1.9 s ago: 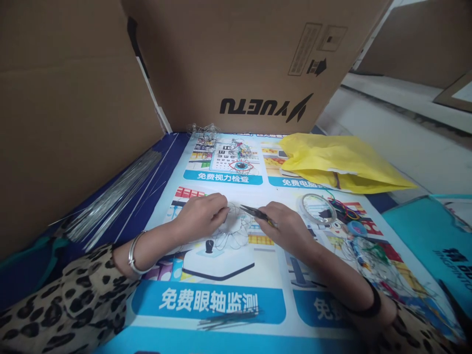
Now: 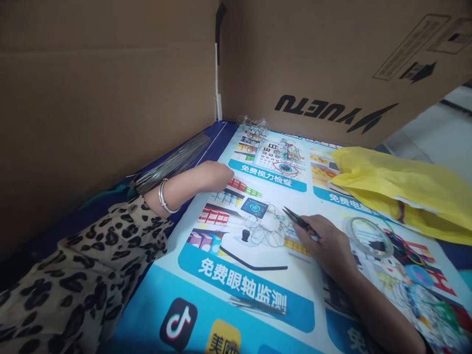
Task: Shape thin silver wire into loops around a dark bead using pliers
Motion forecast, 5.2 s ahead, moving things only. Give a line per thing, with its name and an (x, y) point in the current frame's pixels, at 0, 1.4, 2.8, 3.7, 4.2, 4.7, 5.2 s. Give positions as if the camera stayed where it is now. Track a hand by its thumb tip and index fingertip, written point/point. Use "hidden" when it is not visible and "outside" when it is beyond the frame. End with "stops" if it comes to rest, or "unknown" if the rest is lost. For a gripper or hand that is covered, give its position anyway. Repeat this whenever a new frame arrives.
yellow-handled pliers: (304, 225) (323, 213) (316, 221) (312, 224) (309, 223) (301, 224) (300, 224)
left hand: (223, 184)/(223, 185) (276, 186)/(278, 190) (280, 198)/(273, 204) (278, 198)/(274, 203) (282, 202)/(278, 206) (267, 216)/(268, 208) (262, 213)/(268, 212)
right hand: (297, 227)/(296, 220) (310, 215)/(310, 207) (304, 222)/(303, 216) (299, 225)/(297, 223) (299, 224)/(297, 221) (294, 227)/(291, 221) (293, 227)/(291, 222)

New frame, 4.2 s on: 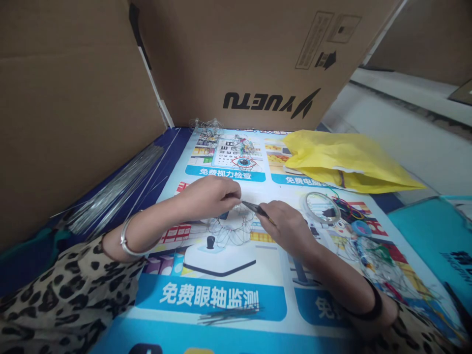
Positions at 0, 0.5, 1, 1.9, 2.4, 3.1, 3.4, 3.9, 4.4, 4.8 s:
yellow-handled pliers: (263, 212) (256, 215) (256, 216) (255, 216) (256, 216) (264, 208) hidden hidden hidden (275, 213)
left hand: (236, 199)/(235, 203) (227, 216)/(229, 207) (225, 214)/(232, 211) (220, 211)/(225, 212) (217, 211)/(221, 216) (217, 211)/(222, 216) (220, 212)/(223, 216) (224, 212)/(225, 217) (222, 212)/(225, 217) (220, 211)/(224, 214)
right hand: (260, 215)/(258, 212) (256, 219)/(254, 214) (256, 219)/(254, 214) (254, 220)/(252, 213) (255, 220)/(253, 213) (262, 210)/(265, 207) (242, 212)/(239, 213) (239, 212)/(237, 218) (238, 211)/(237, 217) (238, 212)/(230, 210)

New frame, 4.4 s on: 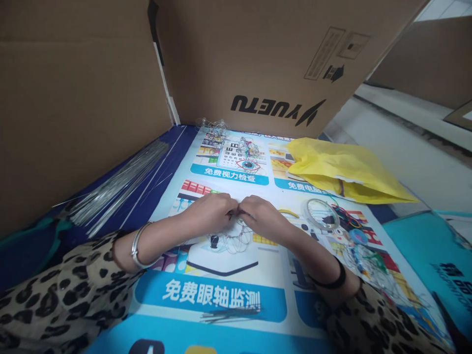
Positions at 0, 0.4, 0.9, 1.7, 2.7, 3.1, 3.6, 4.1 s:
right hand: (242, 213)/(240, 218) (242, 213)/(234, 211) (245, 213)/(240, 213) (245, 218)/(243, 220) (243, 211)/(240, 214) (238, 216)/(235, 218) (238, 215)/(233, 218) (236, 219)/(233, 226)

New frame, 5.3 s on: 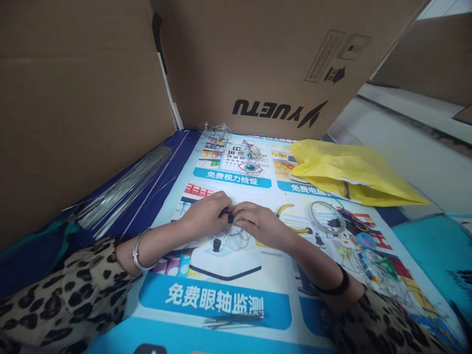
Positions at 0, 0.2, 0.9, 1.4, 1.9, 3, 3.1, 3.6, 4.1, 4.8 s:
right hand: (238, 222)/(234, 229) (238, 222)/(234, 229) (237, 223)/(233, 229) (240, 217)/(237, 218) (241, 220)/(237, 224) (242, 216)/(234, 214) (244, 216)/(236, 215) (240, 215)/(234, 215) (242, 216)/(235, 217) (239, 220)/(237, 223)

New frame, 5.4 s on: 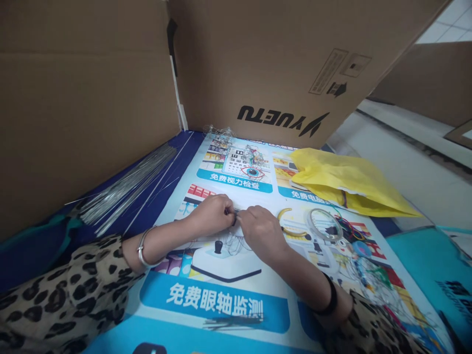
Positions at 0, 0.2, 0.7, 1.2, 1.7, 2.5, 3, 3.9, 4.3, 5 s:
yellow-handled pliers: (287, 224) (287, 224) (287, 224) (287, 224) (287, 224) (287, 224) (287, 224) (287, 224) (287, 224) (276, 227)
right hand: (244, 219)/(242, 224) (245, 219)/(240, 221) (245, 217)/(242, 222) (242, 218)/(240, 224) (240, 218)/(240, 225) (242, 217)/(241, 221) (240, 225)/(241, 231) (243, 214)/(241, 216) (239, 216)/(242, 214) (285, 235)/(273, 217)

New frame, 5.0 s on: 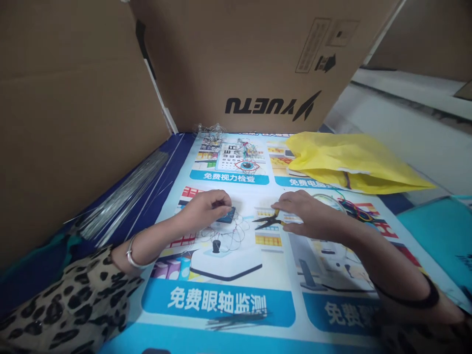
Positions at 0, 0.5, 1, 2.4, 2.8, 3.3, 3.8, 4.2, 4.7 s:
yellow-handled pliers: (274, 218) (269, 214) (264, 221) (253, 217) (260, 219) (248, 217) (250, 217) stops
right hand: (286, 225)/(272, 208) (276, 219)/(273, 216) (267, 225)/(266, 224) (257, 219)/(259, 216) (264, 223)/(265, 217) (254, 220)/(255, 219) (257, 219)/(255, 220) (255, 221)/(254, 221) (252, 223)/(251, 218)

